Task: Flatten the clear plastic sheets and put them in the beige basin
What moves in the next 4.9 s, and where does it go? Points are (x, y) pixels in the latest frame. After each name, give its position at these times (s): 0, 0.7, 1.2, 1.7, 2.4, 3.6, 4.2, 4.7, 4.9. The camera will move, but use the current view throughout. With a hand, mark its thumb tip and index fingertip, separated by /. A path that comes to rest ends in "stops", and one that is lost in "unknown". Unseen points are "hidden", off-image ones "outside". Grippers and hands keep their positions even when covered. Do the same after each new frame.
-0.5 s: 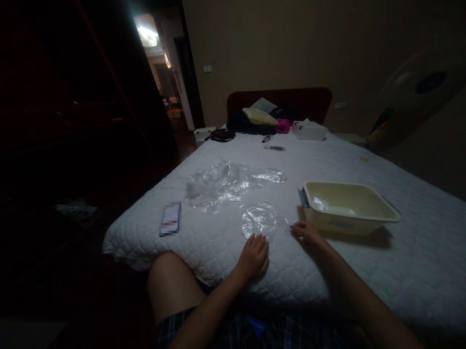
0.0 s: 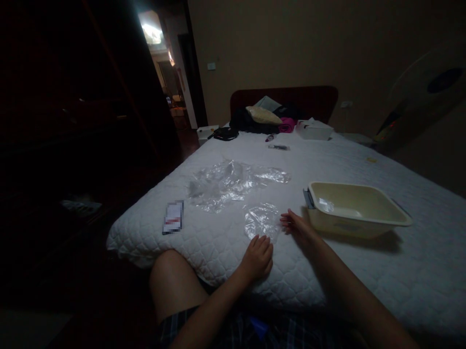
clear plastic sheet: (263, 221) (263, 220) (267, 223) (272, 236) (271, 234) stops
left hand: (271, 261)/(274, 247) (268, 256)/(272, 245) (264, 252)/(268, 240) (283, 269)/(284, 252) (288, 270)/(289, 255) (289, 272)/(291, 254) (251, 225)/(252, 222) (255, 223)/(253, 223) (255, 225)/(254, 221)
right hand: (286, 212)/(283, 216) (287, 218)/(287, 215) (290, 226)/(294, 224) (300, 254)/(304, 252) (295, 242)/(297, 239) (293, 242)/(290, 239) (298, 228)/(297, 226) (290, 227)/(288, 225) (289, 228)/(288, 225)

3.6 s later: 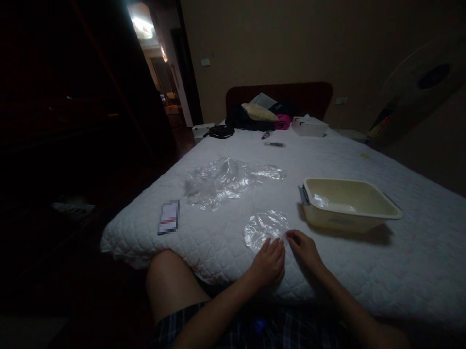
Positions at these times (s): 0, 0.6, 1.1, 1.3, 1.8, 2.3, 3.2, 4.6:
left hand: (285, 268)/(286, 250) (246, 223)/(248, 220) (251, 221)/(249, 220) (251, 222)/(250, 219) (250, 221)/(250, 220) (252, 226)/(250, 219) (245, 230)/(242, 231) (250, 230)/(247, 225)
right hand: (288, 238)/(286, 235) (293, 225)/(293, 223) (285, 223)/(284, 222) (284, 224)/(283, 222) (287, 226)/(286, 224) (283, 227)/(284, 226) (284, 222)/(284, 225) (281, 228)/(281, 226)

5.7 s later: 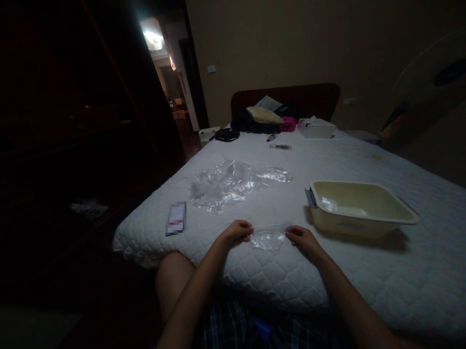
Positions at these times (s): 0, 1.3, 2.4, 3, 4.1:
clear plastic sheet: (267, 237) (260, 240) (263, 246) (263, 244) (263, 234)
left hand: (255, 231)/(252, 230) (255, 232)/(253, 231) (255, 257)/(260, 243) (254, 259)/(259, 246) (252, 258)/(256, 245)
right hand: (286, 233)/(286, 233) (272, 243)/(266, 241) (271, 267)/(262, 252) (264, 261)/(265, 240) (278, 242)/(275, 229)

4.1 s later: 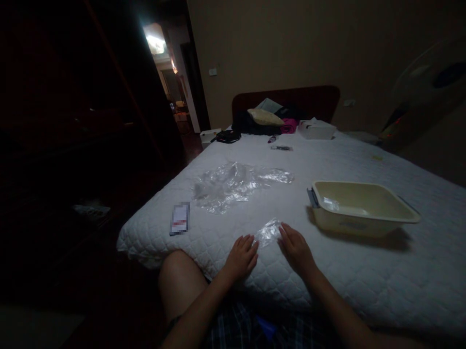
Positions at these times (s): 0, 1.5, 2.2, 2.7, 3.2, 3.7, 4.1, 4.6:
left hand: (256, 257)/(259, 244) (266, 241)/(269, 240) (267, 231)/(266, 228) (268, 227)/(270, 228) (267, 229)/(264, 219) (267, 227)/(263, 218) (265, 237)/(272, 229) (265, 238)/(272, 233)
right hand: (281, 241)/(279, 229) (281, 243)/(275, 238) (279, 234)/(277, 236) (280, 229)/(280, 226) (281, 231)/(280, 226) (274, 239)/(270, 230) (274, 243)/(271, 230) (278, 242)/(273, 229)

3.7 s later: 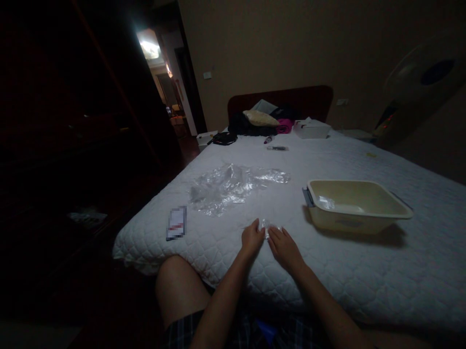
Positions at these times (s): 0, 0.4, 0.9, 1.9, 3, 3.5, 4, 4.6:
clear plastic sheet: (267, 230) (267, 228) (267, 230) (273, 233) (272, 231) (273, 232) (273, 235) (276, 234)
left hand: (263, 228)/(259, 219) (261, 238)/(267, 229) (261, 239)/(268, 233) (270, 236)/(269, 234) (269, 233)/(266, 228) (270, 233)/(269, 229) (268, 231)/(269, 232) (269, 228)/(270, 232)
right hand: (270, 240)/(266, 230) (271, 243)/(268, 231) (274, 243)/(269, 230) (279, 230)/(274, 230) (275, 226)/(280, 223) (280, 226)/(277, 227) (279, 227)/(276, 228) (281, 224)/(280, 227)

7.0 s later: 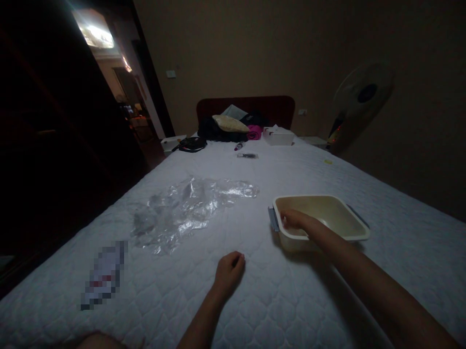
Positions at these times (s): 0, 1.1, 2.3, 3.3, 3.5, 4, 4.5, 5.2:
clear plastic sheet: hidden hidden (155, 232) (221, 257) (221, 264) (219, 284) (209, 283) (214, 284)
left hand: (243, 256)/(243, 267) (191, 273)/(194, 270) (182, 269)/(183, 252) (219, 272)/(212, 254) (216, 272)/(214, 262) (210, 268)/(216, 270) (197, 265)/(202, 262) (210, 278)/(209, 265)
right hand: (287, 225)/(284, 223) (223, 261)/(223, 247) (162, 226)/(162, 220) (235, 269)/(236, 267) (240, 267)/(241, 272) (233, 275)/(229, 275) (229, 270)/(230, 257) (234, 265)/(231, 265)

